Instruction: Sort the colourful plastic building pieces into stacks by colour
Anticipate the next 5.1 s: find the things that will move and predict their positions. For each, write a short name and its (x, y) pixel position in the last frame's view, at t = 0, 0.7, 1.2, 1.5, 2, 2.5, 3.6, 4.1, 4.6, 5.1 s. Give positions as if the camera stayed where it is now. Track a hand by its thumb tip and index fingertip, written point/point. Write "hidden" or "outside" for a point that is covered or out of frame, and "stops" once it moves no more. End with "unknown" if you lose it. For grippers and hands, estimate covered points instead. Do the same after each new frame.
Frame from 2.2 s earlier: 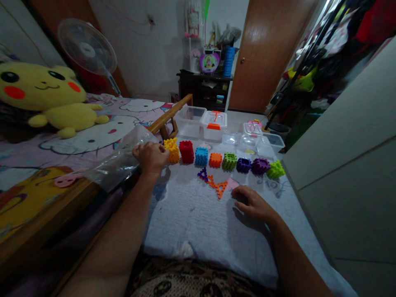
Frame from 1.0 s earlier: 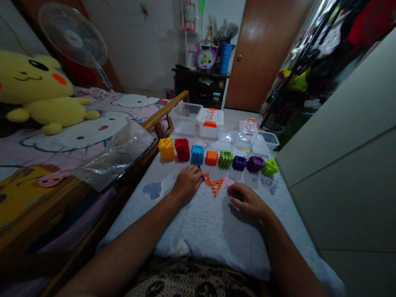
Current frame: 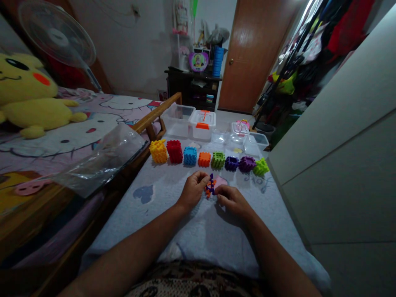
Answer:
purple triangular building piece: (212, 185) (233, 175) (235, 163) (234, 162) hidden hidden hidden hidden hidden hidden
orange triangular building piece: (207, 185) (199, 181) (198, 180) (198, 180) (199, 180) (197, 181) (205, 185) stops
orange triangular building piece: (209, 191) (209, 191) (209, 191) (209, 191) (208, 188) (213, 186) (215, 179) (208, 183) stops
left hand: (211, 177)/(209, 181) (201, 176)/(202, 174) (195, 176)/(197, 174) (194, 175)/(196, 173) (194, 184)/(199, 175) (195, 181)/(199, 175) (204, 189)/(205, 179) (203, 190)/(200, 185) (201, 188)/(198, 187) (201, 188)/(199, 186)
right hand: (218, 198)/(215, 198) (232, 176)/(233, 181) (234, 163)/(235, 169) (232, 162)/(234, 169) (217, 188)/(210, 182) (221, 190)/(214, 183) (217, 185)/(216, 178) (212, 187)/(209, 183) (213, 187)/(213, 186) (212, 187)/(212, 187)

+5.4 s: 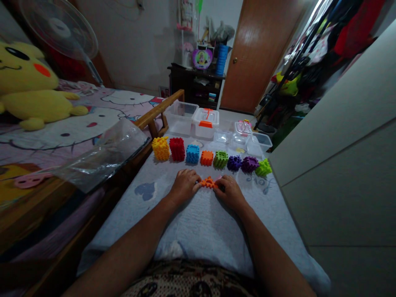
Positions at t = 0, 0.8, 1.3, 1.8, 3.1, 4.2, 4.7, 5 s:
orange triangular building piece: (207, 184) (206, 158) (209, 153) (208, 154) hidden hidden hidden hidden
orange triangular building piece: (209, 182) (207, 156) (210, 153) stops
small clear plastic container: (261, 144) (261, 144) (261, 144) (261, 144) (261, 144) (259, 144) (262, 142) (270, 134)
left hand: (202, 184)/(201, 183) (202, 163)/(200, 163) (207, 159)/(205, 160) (207, 159)/(205, 160) (211, 187)/(214, 184) (209, 176)/(211, 176) stops
right hand: (215, 187)/(215, 189) (220, 184)/(217, 183) (219, 185)/(216, 185) (220, 186)/(216, 185) (222, 185)/(217, 185) (263, 149)/(260, 140) (264, 146)/(261, 148) (270, 148)/(267, 147)

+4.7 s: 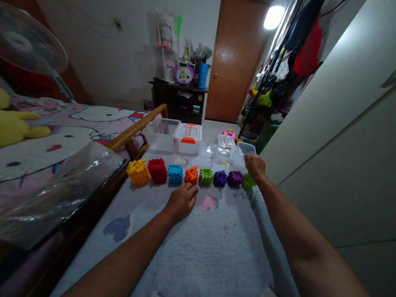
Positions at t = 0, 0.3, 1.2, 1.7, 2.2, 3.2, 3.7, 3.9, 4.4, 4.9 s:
small clear plastic container: (245, 154) (250, 149) (207, 202) (205, 203) (205, 203) (205, 203) (206, 203) (205, 203) (202, 206) (199, 209)
stack of lime green building pieces: (249, 181) (249, 181) (249, 181) (249, 181) (248, 178) (247, 178) (248, 178) (253, 177) (208, 199) (202, 198)
left hand: (195, 196)/(198, 194) (195, 197)/(198, 193) (204, 229)/(199, 181) (202, 223)/(197, 181) (202, 222)/(196, 182) (202, 223)/(197, 181) (203, 223)/(197, 181) (203, 223)/(197, 182) (204, 226)/(197, 179) (203, 229)/(193, 181)
right hand: (247, 158)/(245, 160) (252, 163)/(248, 161) (207, 217)/(206, 222) (246, 186)/(252, 173) (243, 183)/(252, 170) (241, 181)/(249, 175) (243, 183)/(250, 175) (248, 183)/(255, 172) (213, 215)/(200, 187) (208, 211)/(193, 189)

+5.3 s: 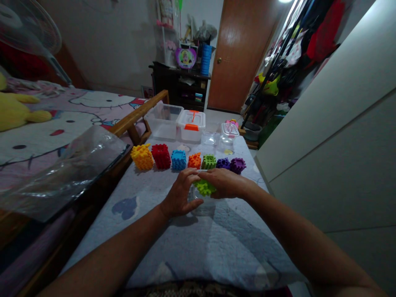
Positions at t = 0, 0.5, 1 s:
left hand: (203, 201)/(203, 179) (199, 195)/(204, 184) (197, 191)/(203, 185)

